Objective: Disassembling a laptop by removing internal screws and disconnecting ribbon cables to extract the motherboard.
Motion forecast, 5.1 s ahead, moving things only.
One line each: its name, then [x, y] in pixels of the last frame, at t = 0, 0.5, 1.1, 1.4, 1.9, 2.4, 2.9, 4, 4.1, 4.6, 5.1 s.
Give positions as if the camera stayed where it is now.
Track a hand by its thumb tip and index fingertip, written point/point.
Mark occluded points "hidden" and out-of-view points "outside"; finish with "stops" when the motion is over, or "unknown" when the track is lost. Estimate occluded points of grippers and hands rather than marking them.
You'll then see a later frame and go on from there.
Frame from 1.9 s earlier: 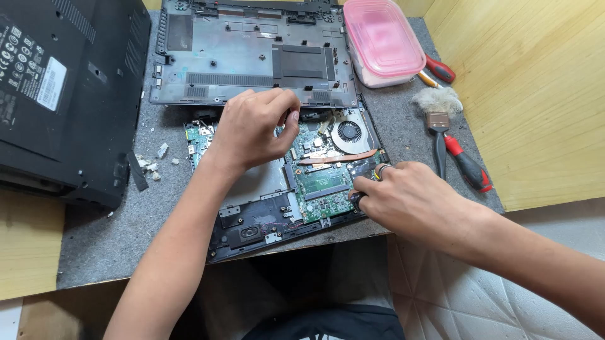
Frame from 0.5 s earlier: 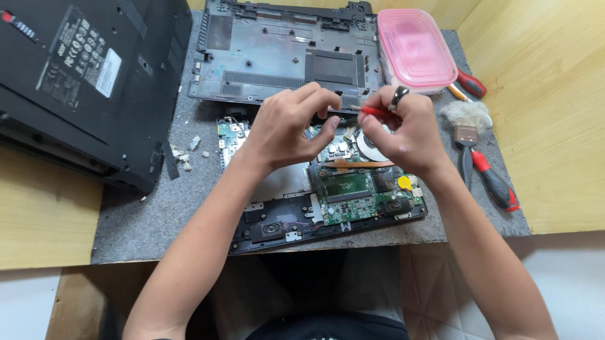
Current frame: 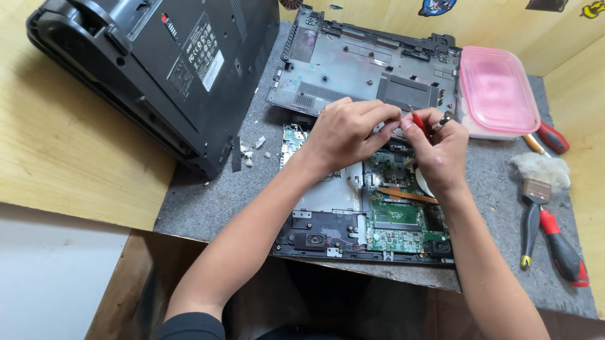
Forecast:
small red precision screwdriver: [419, 123] [415, 134] [387, 150] [379, 151] [406, 214] hidden hidden hidden hidden hidden hidden
left hand: [395, 121]/[400, 115] [340, 102]/[335, 114] [247, 196]/[247, 193] [241, 198]/[244, 192] [322, 235]/[320, 219] stops
right hand: [405, 120]/[399, 121] [407, 132]/[401, 126] [382, 150]/[379, 147] [374, 152]/[375, 151] [411, 221]/[410, 215] [403, 240]/[455, 247] [402, 239]/[438, 244] [415, 234]/[415, 243] [403, 238]/[418, 248] [392, 242]/[419, 247] [404, 230]/[415, 238]

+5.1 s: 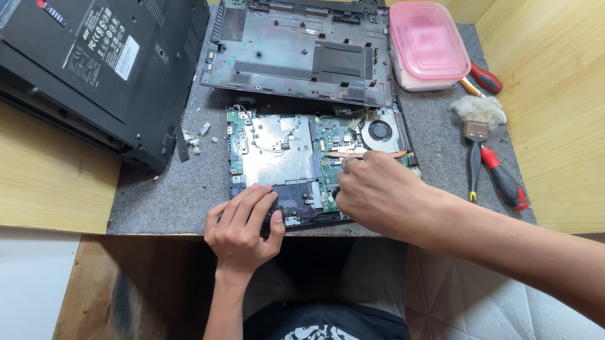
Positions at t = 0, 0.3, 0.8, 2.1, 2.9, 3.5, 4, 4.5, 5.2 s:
small red precision screwdriver: hidden hidden hidden [350, 189] hidden hidden hidden [333, 183] [331, 182]
left hand: [278, 212]/[276, 196] [278, 212]/[277, 196] [278, 211]/[277, 195] [194, 199]/[193, 201] [193, 190]/[195, 185] [194, 192]/[194, 184] [318, 211]/[317, 202] [337, 196]/[318, 198] [325, 200]/[317, 200]
right hand: [353, 191]/[365, 197] [353, 193]/[364, 199] [352, 199]/[366, 197] [356, 190]/[361, 185] [333, 202]/[374, 199] [355, 188]/[364, 199] [353, 186]/[355, 200] [319, 192]/[339, 177] [324, 195]/[325, 185]

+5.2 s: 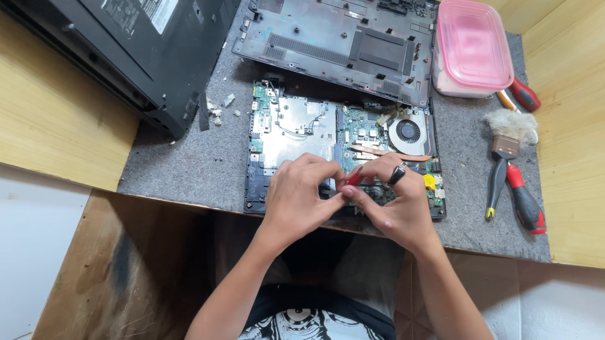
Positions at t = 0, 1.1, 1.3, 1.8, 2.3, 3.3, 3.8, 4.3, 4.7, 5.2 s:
small red precision screwdriver: [355, 177] [386, 167] [393, 166] [374, 141] [374, 132] hidden hidden hidden hidden hidden
left hand: [344, 194]/[337, 192] [342, 188]/[348, 180] [326, 178]/[331, 177] [197, 159]/[201, 157] [223, 159]/[231, 150] [377, 131]/[391, 128] [366, 132]/[380, 140] [378, 130]/[366, 129] [367, 123]/[388, 112] [380, 140]/[372, 131]
right hand: [345, 188]/[348, 179] [384, 171]/[385, 162] [394, 167]/[398, 155] [368, 146]/[371, 139] [368, 137]/[365, 133] [360, 146]/[363, 151] [356, 148]/[362, 159] [355, 149]/[364, 153] [358, 141]/[361, 145] [356, 152]/[362, 157]

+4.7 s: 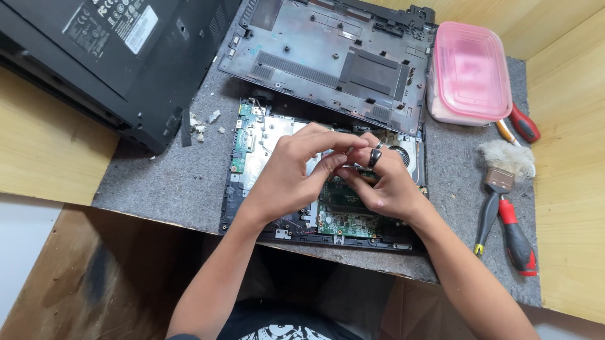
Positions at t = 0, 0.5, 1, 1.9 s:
left hand: [345, 153]/[366, 145] [361, 170]/[353, 159] [348, 166]/[352, 159] [354, 179]/[348, 174]
right hand: [339, 168]/[343, 172] [334, 180]/[341, 185] [341, 176]/[357, 183] unknown

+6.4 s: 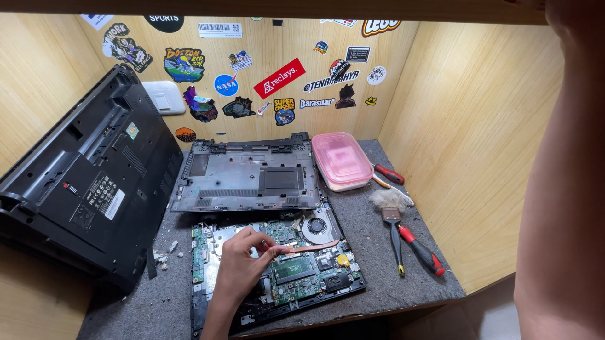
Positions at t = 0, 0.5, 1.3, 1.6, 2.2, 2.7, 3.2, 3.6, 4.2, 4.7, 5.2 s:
small red precision screwdriver: hidden hidden [272, 246] [272, 240] [275, 234] [274, 235] [276, 238] [278, 239] [283, 230] [287, 222] [280, 213]
left hand: [285, 251]/[279, 251] [280, 243]/[281, 244] [284, 246]/[273, 257] [278, 246]/[270, 258] [276, 251]/[277, 252] [276, 251]/[275, 250] [276, 252]/[276, 248] [280, 254]/[272, 249] [274, 256]/[273, 248] [155, 268]/[156, 275] [170, 299]/[171, 295]

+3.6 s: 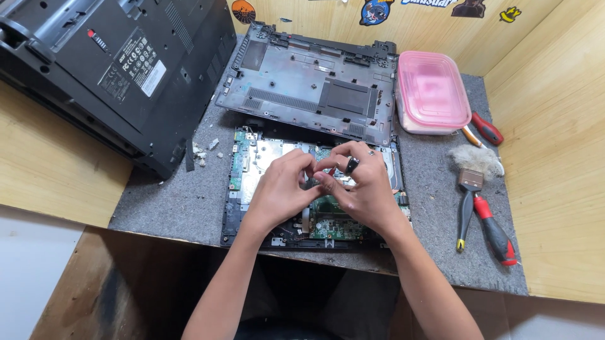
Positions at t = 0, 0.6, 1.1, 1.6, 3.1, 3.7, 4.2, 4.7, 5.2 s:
small red precision screwdriver: [330, 172] [340, 164] [347, 156] [340, 142] [324, 134] [319, 136] [320, 125] [318, 129] hidden
left hand: [327, 188]/[319, 180] [319, 188]/[320, 179] [192, 165]/[192, 173] [204, 198]/[205, 195] [314, 122]/[310, 117] [308, 133]/[308, 133] [313, 132]/[326, 116] [324, 126]/[325, 118] [323, 125]/[320, 126]
right hand: [317, 174]/[316, 168] [341, 157]/[346, 140] [347, 148]/[351, 142] [336, 127]/[340, 129] [332, 129]/[327, 129] [325, 128]/[320, 127] [319, 129]/[320, 133] [315, 134]/[326, 144] [316, 140]/[323, 143]

